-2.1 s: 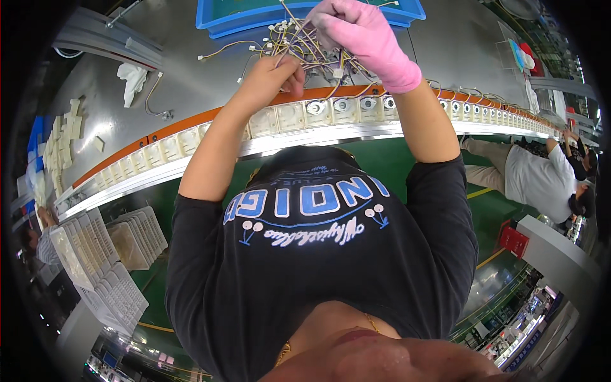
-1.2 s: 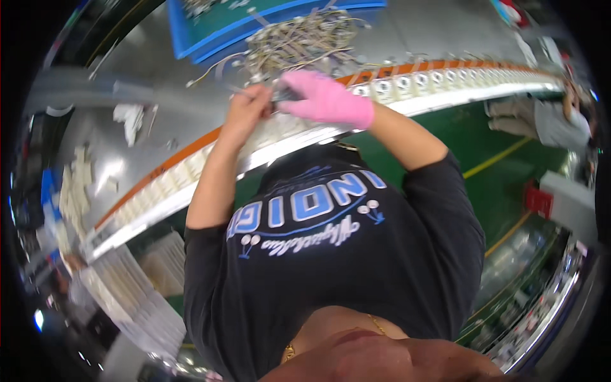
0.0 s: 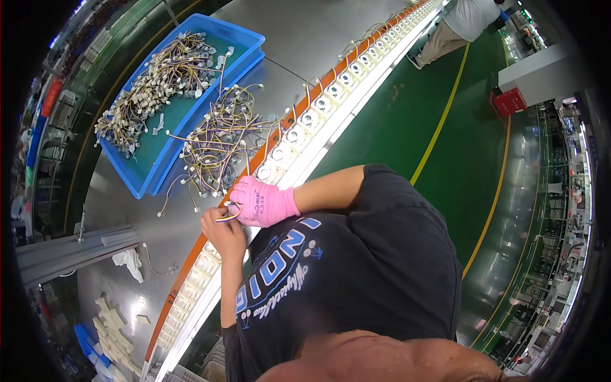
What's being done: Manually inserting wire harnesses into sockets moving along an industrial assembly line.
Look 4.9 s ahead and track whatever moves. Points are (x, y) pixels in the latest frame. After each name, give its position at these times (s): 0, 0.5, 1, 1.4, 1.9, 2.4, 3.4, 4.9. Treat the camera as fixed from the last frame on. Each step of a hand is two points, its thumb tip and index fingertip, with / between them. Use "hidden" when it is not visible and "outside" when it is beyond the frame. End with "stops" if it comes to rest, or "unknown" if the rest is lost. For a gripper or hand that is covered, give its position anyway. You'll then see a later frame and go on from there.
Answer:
wire harness with small round motor: (230, 213) (228, 212) (219, 216) (227, 217) (228, 212) (232, 205) (242, 191) hidden
wire harness with small round motor: hidden hidden hidden hidden hidden hidden (209, 159) (198, 202)
left hand: (231, 216)/(226, 211) (230, 215)/(224, 211) (229, 212)/(221, 207) (230, 213)/(223, 214) (230, 210)/(225, 212) (235, 207)/(229, 206) (237, 205)/(233, 204) (181, 196)/(198, 180)
right hand: (242, 220)/(241, 210) (241, 219)/(240, 210) (230, 219)/(218, 214) (243, 207)/(235, 202) (242, 205)/(235, 196) (243, 199)/(241, 196) (215, 171)/(220, 163) (202, 206)/(197, 198)

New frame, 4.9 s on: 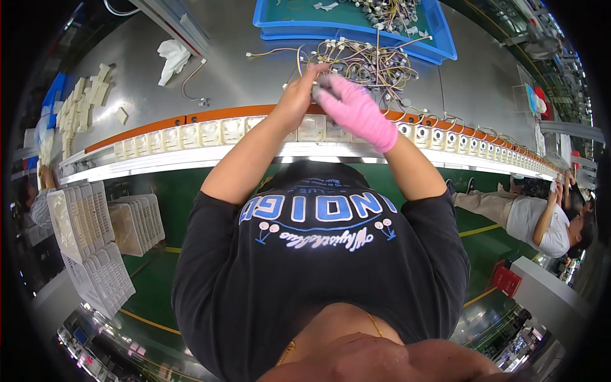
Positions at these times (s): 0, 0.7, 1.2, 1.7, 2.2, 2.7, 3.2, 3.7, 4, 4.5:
wire harness with small round motor: (318, 84) (295, 138) (301, 129) (317, 118) (299, 119) (304, 117) (303, 116) (311, 119) (317, 118) (317, 118)
left hand: (311, 64)/(329, 72) (295, 121)/(297, 114) (292, 122)/(293, 114) (297, 120)/(295, 113) (294, 119)/(290, 113) (297, 117)/(293, 113) (306, 118)/(302, 113) (308, 120)/(310, 115) (307, 120)/(306, 115) (298, 119)/(296, 117)
right hand: (321, 90)/(318, 80) (314, 129)/(312, 122) (298, 134)/(306, 127) (316, 99)/(312, 80) (311, 128)/(309, 117) (309, 125)/(312, 114) (322, 122)/(316, 117) (326, 120)/(328, 114) (335, 92)/(342, 86) (376, 61)/(373, 59)

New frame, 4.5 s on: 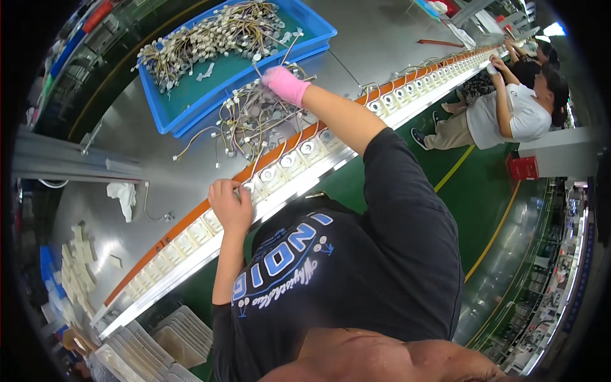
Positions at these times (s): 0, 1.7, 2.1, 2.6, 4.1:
wire harness with small round motor: (264, 79) (214, 180) (221, 200) (217, 205) (222, 202)
left hand: (241, 187)/(238, 187) (202, 167)/(209, 180) (226, 199)/(221, 199) (224, 206)/(220, 196) (223, 200)/(217, 196)
right hand: (273, 89)/(270, 88) (227, 194)/(221, 175) (240, 203)/(239, 191) (235, 213)/(236, 204) (240, 199)/(231, 192)

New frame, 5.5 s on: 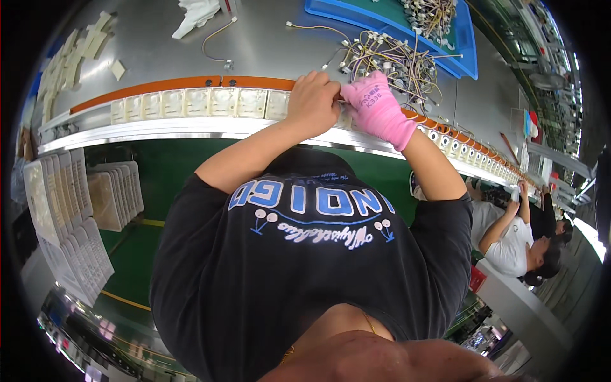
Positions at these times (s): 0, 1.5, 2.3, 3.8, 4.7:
wire harness with small round motor: hidden (463, 39) (419, 41) (317, 97) (319, 81)
left hand: (333, 100)/(333, 96) (499, 140)/(505, 119) (361, 57)/(365, 22) (296, 99)/(297, 93) (288, 97)/(297, 87)
right hand: (347, 108)/(347, 98) (458, 32)/(439, 31) (441, 28)/(394, 25) (309, 113)/(306, 98) (309, 104)/(303, 90)

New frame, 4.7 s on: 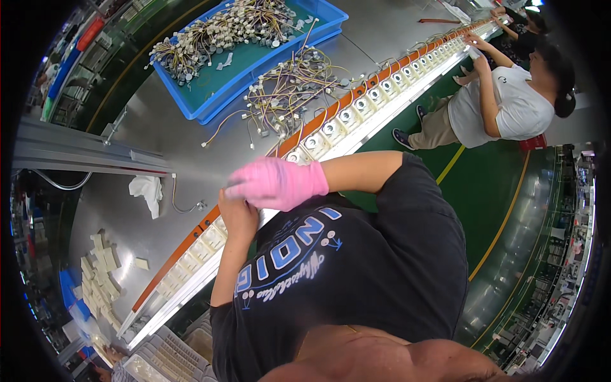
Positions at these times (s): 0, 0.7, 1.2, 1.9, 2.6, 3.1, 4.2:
wire harness with small round motor: (234, 189) (251, 189) (244, 196) (245, 192) (250, 189) stops
wire harness with small round motor: hidden hidden hidden hidden (261, 95) (227, 76) (224, 198)
left hand: (248, 197)/(244, 186) (249, 188)/(243, 191) (254, 189)/(248, 185) (259, 186)/(254, 181) (253, 187)/(249, 186) (229, 158)/(200, 137) (226, 197)/(224, 204)
right hand: (251, 200)/(238, 196) (266, 184)/(258, 177) (264, 184)/(261, 182) (270, 174)/(268, 167) (261, 94)/(261, 92) (231, 81)/(218, 82) (239, 205)/(231, 192)

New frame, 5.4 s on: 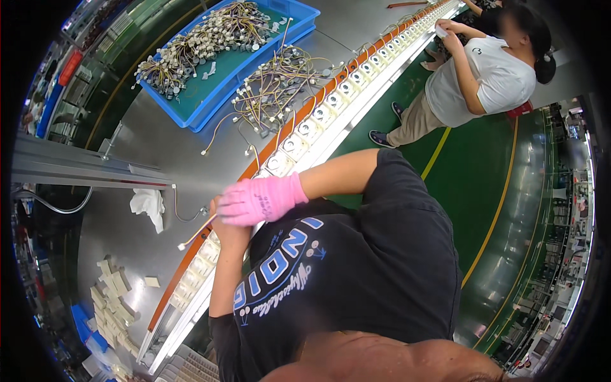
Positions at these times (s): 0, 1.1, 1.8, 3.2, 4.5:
wire harness with small round motor: (212, 219) (233, 201) (238, 204) (253, 187) hidden
wire harness with small round motor: (177, 211) (177, 211) (177, 211) (177, 211) (196, 208)
left hand: (245, 205)/(238, 199) (238, 203)/(235, 199) (240, 200)/(234, 200) (249, 196)/(243, 192) (186, 198)/(205, 195)
right hand: (248, 220)/(232, 216) (251, 197)/(240, 192) (250, 196)/(248, 189) (258, 181)/(255, 175) (200, 206)/(181, 193)

